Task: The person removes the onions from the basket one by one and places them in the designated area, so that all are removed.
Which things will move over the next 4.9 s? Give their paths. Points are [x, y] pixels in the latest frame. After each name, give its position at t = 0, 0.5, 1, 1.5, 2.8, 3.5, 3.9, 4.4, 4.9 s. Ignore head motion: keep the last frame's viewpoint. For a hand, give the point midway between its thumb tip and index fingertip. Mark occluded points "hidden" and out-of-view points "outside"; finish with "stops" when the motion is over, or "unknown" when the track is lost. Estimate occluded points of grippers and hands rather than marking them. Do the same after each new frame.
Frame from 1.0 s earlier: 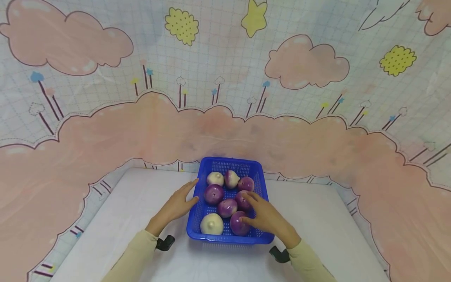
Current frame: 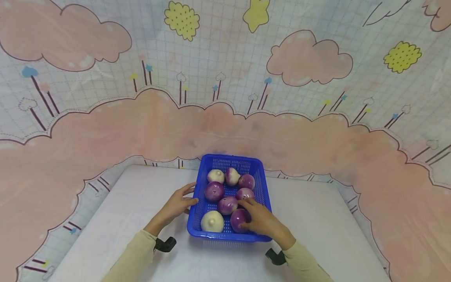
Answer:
purple onion: [240, 221] [240, 221] [240, 221] [240, 222] [242, 208] [250, 197] [261, 188] [279, 178] [284, 178]
right hand: [233, 212] [232, 217] [232, 219] [232, 221] [235, 207] [245, 196] [256, 187] [275, 176] [281, 176]

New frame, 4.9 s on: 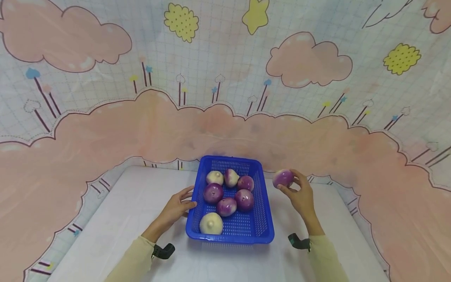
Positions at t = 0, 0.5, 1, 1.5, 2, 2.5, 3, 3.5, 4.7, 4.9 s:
purple onion: [283, 179] [285, 184] [284, 187] [284, 190] [281, 189] stops
right hand: [280, 178] [282, 181] [280, 184] [280, 187] [278, 187] [278, 187] [280, 186] [280, 182] [264, 183] [259, 185]

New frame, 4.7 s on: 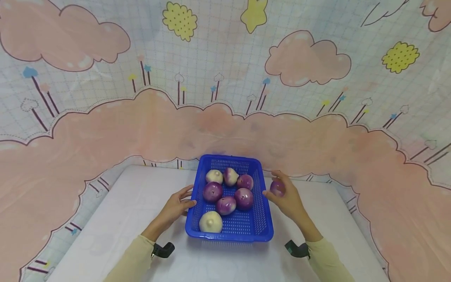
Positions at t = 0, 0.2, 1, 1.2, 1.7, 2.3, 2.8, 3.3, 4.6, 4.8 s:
right hand: [263, 182] [258, 183] [241, 191] [236, 194] [223, 204] [212, 213] [209, 217] stops

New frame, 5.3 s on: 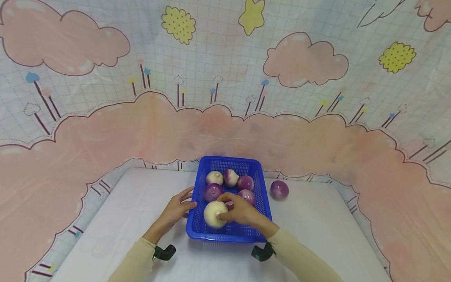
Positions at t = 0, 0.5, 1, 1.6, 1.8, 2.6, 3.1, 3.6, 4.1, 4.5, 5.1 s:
white onion: [216, 215] [221, 207] [229, 202] [244, 196] [250, 192] [272, 190] [282, 192] [292, 192] [298, 193] [301, 196] [299, 197]
right hand: [212, 209] [219, 202] [227, 198] [244, 192] [250, 189] [272, 187] [283, 188] [293, 188] [298, 188] [301, 191] [299, 193]

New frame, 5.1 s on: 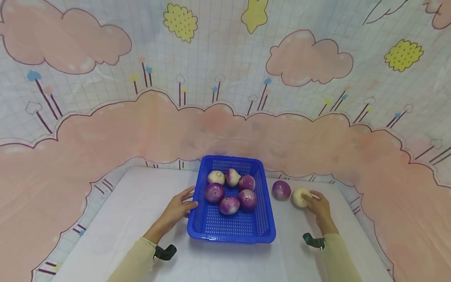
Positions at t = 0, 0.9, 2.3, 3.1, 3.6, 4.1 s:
right hand: [302, 193] [305, 193] [286, 186] [264, 191] [251, 193] [238, 193]

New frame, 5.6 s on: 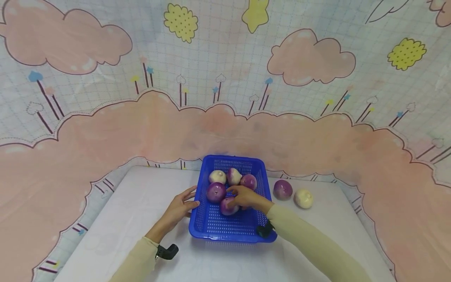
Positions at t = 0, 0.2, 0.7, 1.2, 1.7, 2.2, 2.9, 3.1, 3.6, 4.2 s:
purple onion with white patch: [230, 206] [229, 207] [227, 208] [228, 202] [230, 196] [236, 195] [248, 193] [252, 192] [265, 191] [281, 190]
right hand: [222, 199] [221, 201] [220, 205] [221, 199] [224, 193] [231, 192] [244, 189] [249, 189] [261, 188] [277, 188]

